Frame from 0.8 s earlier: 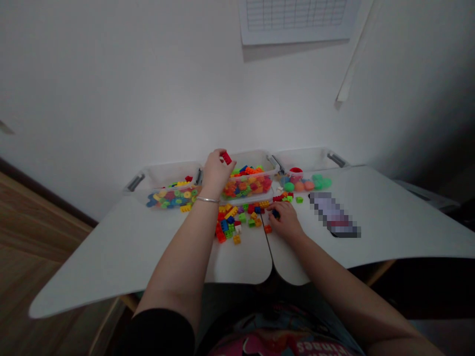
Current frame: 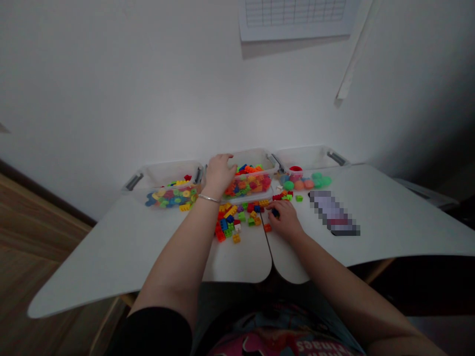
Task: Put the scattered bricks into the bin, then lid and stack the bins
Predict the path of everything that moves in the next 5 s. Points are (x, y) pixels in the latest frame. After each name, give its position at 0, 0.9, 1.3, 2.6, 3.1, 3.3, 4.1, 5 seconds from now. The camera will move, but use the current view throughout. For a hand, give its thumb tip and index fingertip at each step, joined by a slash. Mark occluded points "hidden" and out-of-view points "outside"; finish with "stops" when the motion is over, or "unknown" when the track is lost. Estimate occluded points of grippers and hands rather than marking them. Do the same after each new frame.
lime green brick: (252, 222) (252, 222) (249, 219) (223, 158) (232, 166) hidden hidden hidden
left hand: (235, 165)/(232, 156) (247, 222)/(249, 211) (246, 222)/(248, 216) (220, 156)/(217, 157) (233, 166)/(234, 167) (232, 169)/(234, 171) (247, 217)/(247, 210) (245, 216)/(245, 207)

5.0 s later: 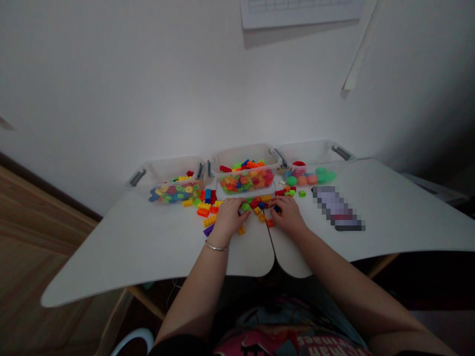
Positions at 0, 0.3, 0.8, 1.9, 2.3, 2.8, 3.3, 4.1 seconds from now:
lime green brick: (246, 207) (233, 184) (226, 149) hidden hidden hidden hidden hidden
lime green brick: (303, 193) (303, 193) (303, 193) (303, 193) (299, 195) (294, 198) (289, 201) (289, 204)
left hand: (248, 212)/(247, 202) (236, 190)/(230, 178) (230, 155)/(221, 142) (248, 186)/(252, 177) (250, 211)/(250, 200) (245, 213)/(246, 204) stops
right hand: (272, 209)/(269, 208) (273, 209)/(268, 208) (273, 208)/(269, 207) (272, 208)/(268, 207) (280, 203)/(278, 196) (289, 197)/(290, 188) (294, 205)/(286, 195) (287, 208)/(285, 200)

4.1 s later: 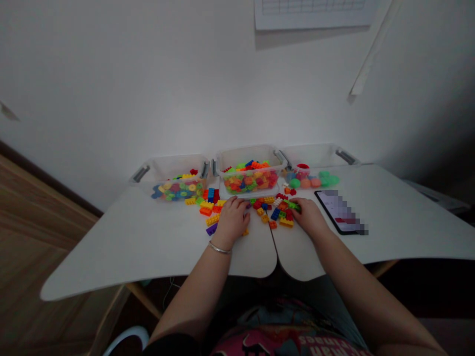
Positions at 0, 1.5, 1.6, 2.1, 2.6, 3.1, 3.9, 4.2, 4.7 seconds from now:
lime green brick: (293, 206) (260, 158) (261, 160) hidden hidden hidden hidden hidden hidden
red brick: (287, 190) (287, 190) (287, 190) (287, 190) (291, 193) (295, 197) (299, 174) (288, 147) (264, 158)
right hand: (291, 209)/(289, 201) (257, 161)/(258, 155) (257, 162)/(258, 160) (293, 163)/(290, 161) (289, 193)/(286, 187) (291, 200)/(289, 190) (292, 176)/(294, 169) (283, 152)/(286, 142) (261, 162)/(259, 155)

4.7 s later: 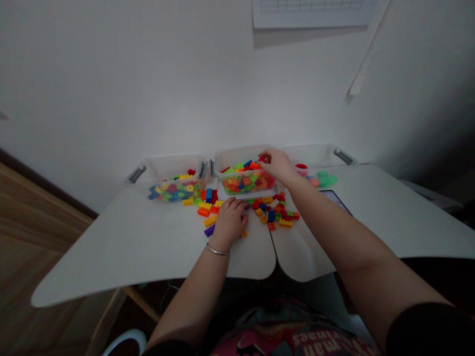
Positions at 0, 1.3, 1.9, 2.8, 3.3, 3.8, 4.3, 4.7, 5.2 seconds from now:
white brick: hidden (282, 183) (291, 197) (279, 138) hidden hidden hidden hidden hidden
orange brick: (296, 216) (296, 216) (296, 216) (296, 216) (296, 216) (296, 214) (296, 212) (295, 205) (294, 178)
right hand: (260, 162)/(258, 156) (288, 187)/(282, 187) (290, 199)/(287, 193) (276, 142)/(277, 134) (263, 155)/(262, 144) (290, 208)/(288, 202) (292, 216)/(290, 214) (292, 206)/(291, 202) (293, 173)/(288, 170)

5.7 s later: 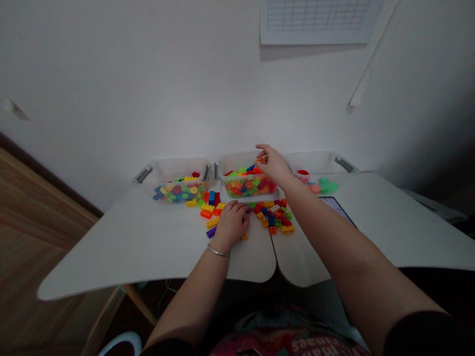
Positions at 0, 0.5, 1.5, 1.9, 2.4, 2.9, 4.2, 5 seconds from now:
lime green brick: (289, 216) (289, 216) (293, 210) (288, 188) (247, 158) hidden hidden hidden
orange brick: (284, 204) (284, 204) (284, 204) (284, 204) hidden hidden (289, 203) (271, 155)
right hand: (257, 163)/(255, 148) (279, 171)/(276, 161) (291, 215)/(291, 211) (284, 193)/(288, 186) (248, 162)/(249, 157) unknown

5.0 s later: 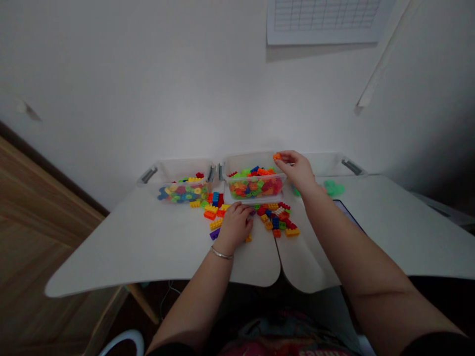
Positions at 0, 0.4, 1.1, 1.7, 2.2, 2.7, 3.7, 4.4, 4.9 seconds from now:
orange brick: (277, 156) (261, 162) hidden hidden hidden hidden hidden hidden hidden
red brick: (285, 207) (285, 207) (285, 207) (288, 204) (287, 204) (289, 196) (264, 196) (279, 145) hidden
left hand: (251, 220)/(255, 211) (250, 220)/(254, 211) (251, 220)/(255, 211) (252, 219)/(256, 210) (252, 219)/(256, 211) (253, 219)/(257, 211) (260, 209)/(260, 202) (253, 211)/(251, 205) (255, 214)/(254, 208)
right hand: (275, 160)/(276, 156) (259, 165)/(261, 163) (279, 176)/(276, 173) (293, 206)/(287, 205) (286, 204)/(289, 207) (288, 195)/(290, 196) (260, 200)/(261, 197) (273, 150)/(277, 146) (271, 154)/(269, 150)

